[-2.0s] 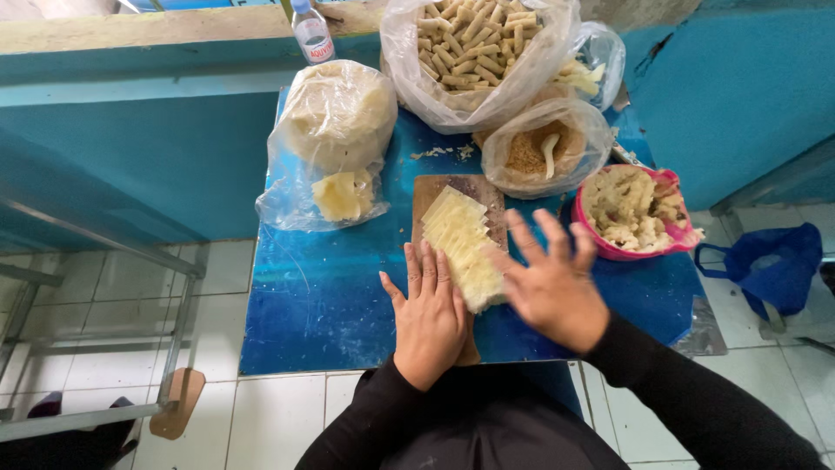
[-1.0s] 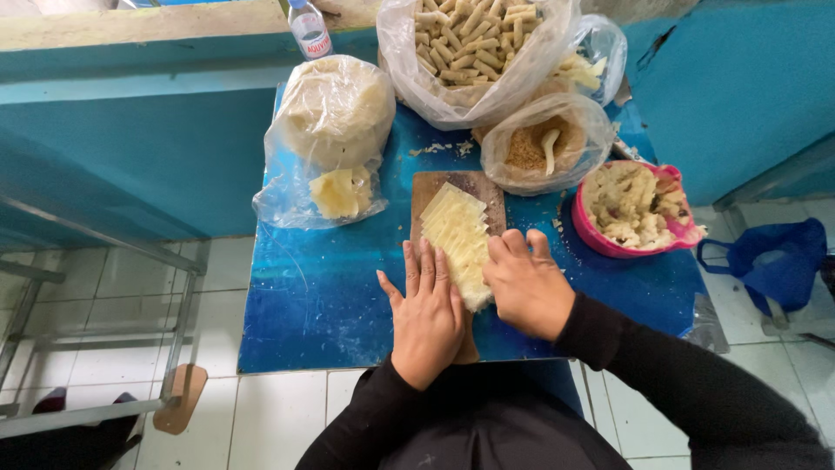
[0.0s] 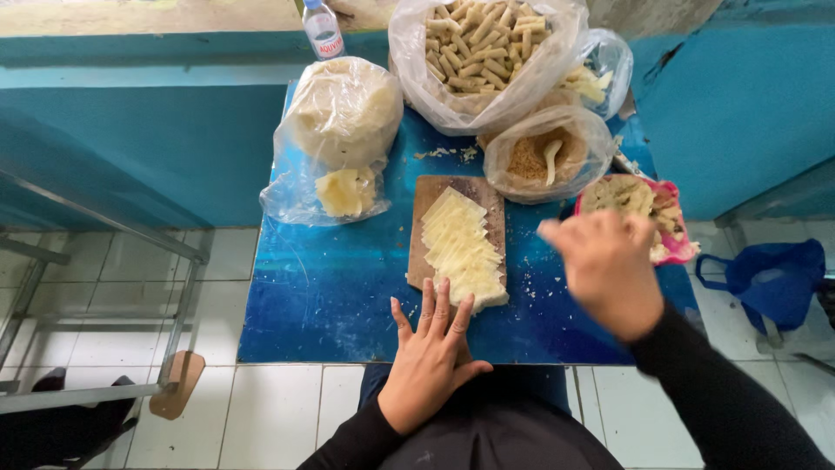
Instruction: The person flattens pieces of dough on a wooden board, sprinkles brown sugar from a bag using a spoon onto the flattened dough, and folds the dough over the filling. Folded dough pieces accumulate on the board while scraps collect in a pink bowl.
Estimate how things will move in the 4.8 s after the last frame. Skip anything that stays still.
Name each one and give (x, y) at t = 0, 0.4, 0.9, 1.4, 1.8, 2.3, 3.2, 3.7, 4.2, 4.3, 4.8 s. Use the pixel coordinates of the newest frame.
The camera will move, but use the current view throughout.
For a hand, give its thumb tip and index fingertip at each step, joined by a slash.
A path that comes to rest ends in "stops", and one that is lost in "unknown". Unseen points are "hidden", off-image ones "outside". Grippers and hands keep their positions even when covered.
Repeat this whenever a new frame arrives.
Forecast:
white plastic spoon: (551, 159) (555, 147) (561, 130) (570, 141) (562, 167) (499, 259) (551, 163) stops
left hand: (490, 367)/(467, 293) (486, 350)/(466, 280) (483, 326)/(461, 261) (456, 269)/(443, 246) (448, 261)/(440, 252) (450, 267)/(439, 261) (457, 258)/(453, 252) (463, 253)/(461, 234) (460, 256)/(465, 234) (460, 263)/(469, 241) (460, 273)/(465, 257)
right hand: (570, 248)/(545, 228) (552, 178)/(548, 176) (555, 126)/(559, 123) (593, 119)/(584, 123) (606, 136)/(593, 144) (524, 245)/(520, 240) (541, 175)/(556, 123) (494, 268)/(502, 260) (491, 264)/(484, 250) (494, 264)/(483, 246) (496, 261)/(474, 238)

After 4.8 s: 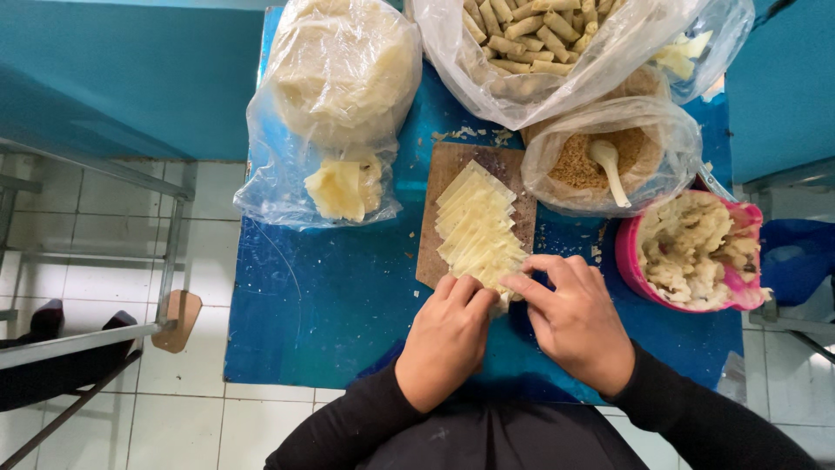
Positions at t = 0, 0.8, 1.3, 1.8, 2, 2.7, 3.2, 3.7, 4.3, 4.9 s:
thin pale dough wrapper: (502, 300) (496, 302) (497, 296) (499, 295) (498, 296) (496, 291) (497, 287) (496, 283) (495, 275) (488, 272)
left hand: (483, 317)/(492, 299) (489, 325)/(491, 302) (493, 293)/(488, 286) (480, 304)/(484, 289) (480, 299)/(483, 287) (476, 298)/(482, 277) (476, 296)/(480, 275) (480, 292)/(483, 273) (472, 281)/(478, 268) (478, 287)/(476, 262)
right hand: (530, 308)/(506, 280) (508, 303)/(509, 292) (506, 295)/(514, 292) (510, 300)/(506, 284) (509, 291)/(506, 285) (508, 288)/(500, 271) (505, 294)/(501, 269) (503, 293)/(501, 268) (506, 276)/(501, 258) (499, 270)/(498, 258)

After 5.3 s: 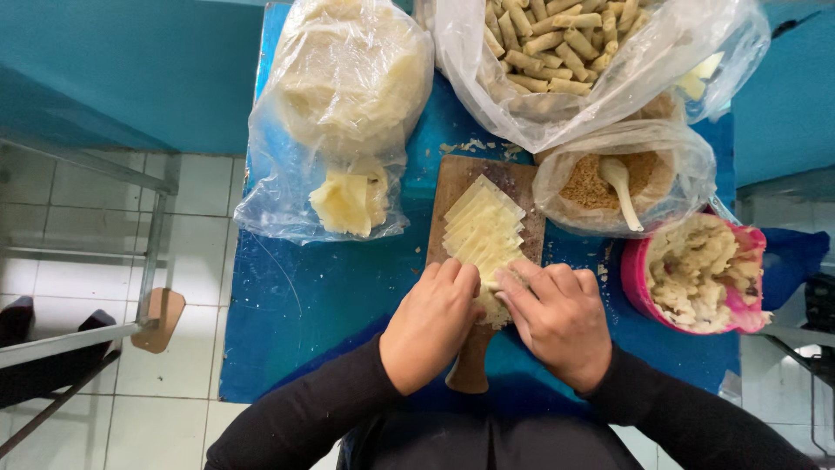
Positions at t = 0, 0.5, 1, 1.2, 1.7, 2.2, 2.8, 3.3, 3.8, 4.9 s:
white plastic spoon: (621, 188) (621, 188) (621, 188) (621, 188) (626, 174) (635, 174) (647, 203) (533, 294) (532, 299) (569, 271)
thin pale dough wrapper: (489, 283) (491, 278) (696, 114) hidden hidden hidden hidden hidden hidden hidden
thin pale dough wrapper: (493, 311) (493, 311) (493, 311) (493, 311) (493, 311) (493, 311) (493, 311) (493, 311) (507, 309) (510, 303)
left hand: (478, 316)/(471, 297) (474, 321)/(467, 299) (476, 320)/(467, 300) (474, 320)/(464, 297) (469, 319)/(457, 304) (471, 317)/(460, 306) (472, 317)/(461, 305) (481, 309)/(473, 297) (486, 312)/(487, 290) (493, 322)/(504, 291)
right hand: (505, 299)/(499, 274) (508, 287)/(506, 271) (642, 147)/(727, 100) (624, 141)/(678, 92) (639, 200)/(623, 174) (660, 160)/(649, 163) (717, 196)/(694, 195) (572, 305)/(562, 293) (567, 316)/(563, 305) (623, 282)/(608, 270)

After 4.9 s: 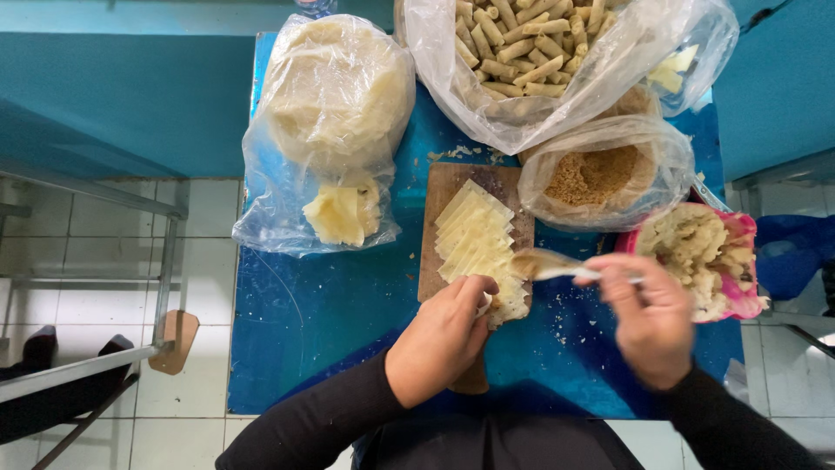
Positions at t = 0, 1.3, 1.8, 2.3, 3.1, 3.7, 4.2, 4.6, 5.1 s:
white plastic spoon: (558, 268) (612, 184) stops
thin pale dough wrapper: (502, 302) (501, 307) (495, 313) (496, 305) (493, 302) (493, 297) (490, 291) (487, 282) (477, 265)
left hand: (483, 321)/(491, 289) (484, 317)/(498, 287) (476, 324)/(489, 302) (487, 308)/(482, 300) (472, 311)/(481, 296) (472, 306)/(485, 291) (469, 303)/(477, 288) (467, 297)/(476, 281) (462, 290)/(456, 281)
right hand: (608, 274)/(594, 263) (522, 316)/(519, 297) (509, 327)/(504, 305) (504, 312)/(510, 304) (506, 306)/(499, 292) (507, 300)/(498, 283) (501, 298)/(497, 280) (510, 299)/(491, 273) (489, 274)/(484, 252)

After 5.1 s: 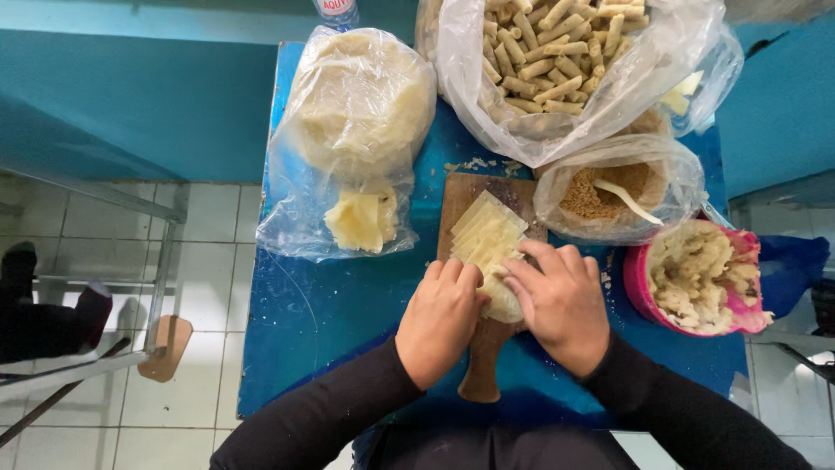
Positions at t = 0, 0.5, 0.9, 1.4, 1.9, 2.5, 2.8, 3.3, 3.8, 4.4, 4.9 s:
white plastic spoon: (625, 198) (625, 198) (625, 198) (632, 186) (636, 192) (617, 232) (546, 287) (541, 296) (628, 193) stops
left hand: (481, 298)/(476, 289) (482, 300)/(471, 294) (483, 302)/(467, 297) (480, 306)/(469, 300) (486, 309)/(479, 298) (483, 301)/(479, 298) (490, 301)/(484, 299) (484, 313)/(487, 302) (486, 298)/(476, 294) (479, 309)/(463, 305) (503, 307)/(495, 299)
right hand: (508, 282)/(505, 261) (585, 153)/(665, 76) (623, 232)/(645, 193) (664, 173)/(654, 170) (679, 177)/(661, 183) (681, 225)/(662, 222) (594, 284)/(576, 280) (587, 337)/(571, 324) (593, 254)/(615, 225) (536, 313)/(543, 305) (535, 307)/(537, 280)

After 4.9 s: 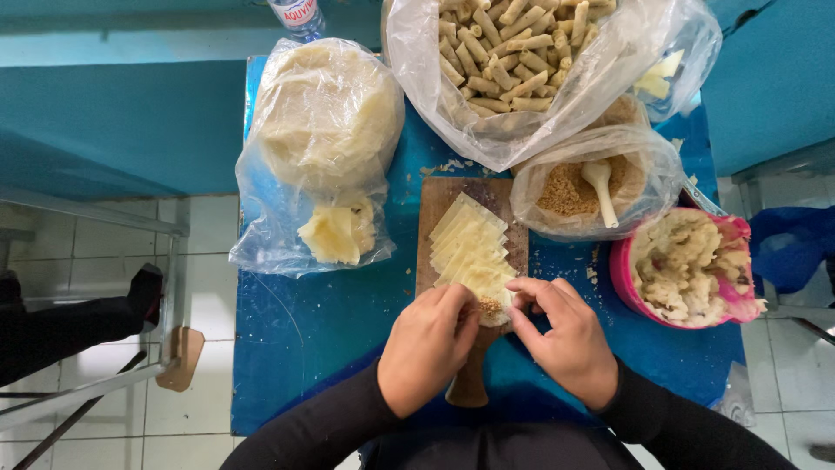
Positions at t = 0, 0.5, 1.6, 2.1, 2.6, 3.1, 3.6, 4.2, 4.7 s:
thin pale dough wrapper: (491, 307) (490, 309) (490, 309) (488, 303) (487, 293) (484, 287) (483, 283) (474, 275) (475, 247)
left hand: (477, 315)/(469, 308) (476, 311)/(480, 293) (479, 336)/(473, 317) (479, 308)/(476, 304) (471, 311)/(481, 298) (471, 297)/(469, 289) (461, 301)/(473, 289) (462, 285)/(466, 276) (454, 298)/(445, 290)
right hand: (513, 312)/(513, 284) (510, 308)/(510, 278) (501, 315)/(499, 304) (500, 314)/(503, 299) (506, 301)/(494, 289) (496, 289)/(504, 284) (496, 288)/(491, 282) (499, 293)/(479, 274) (483, 257)/(483, 246)

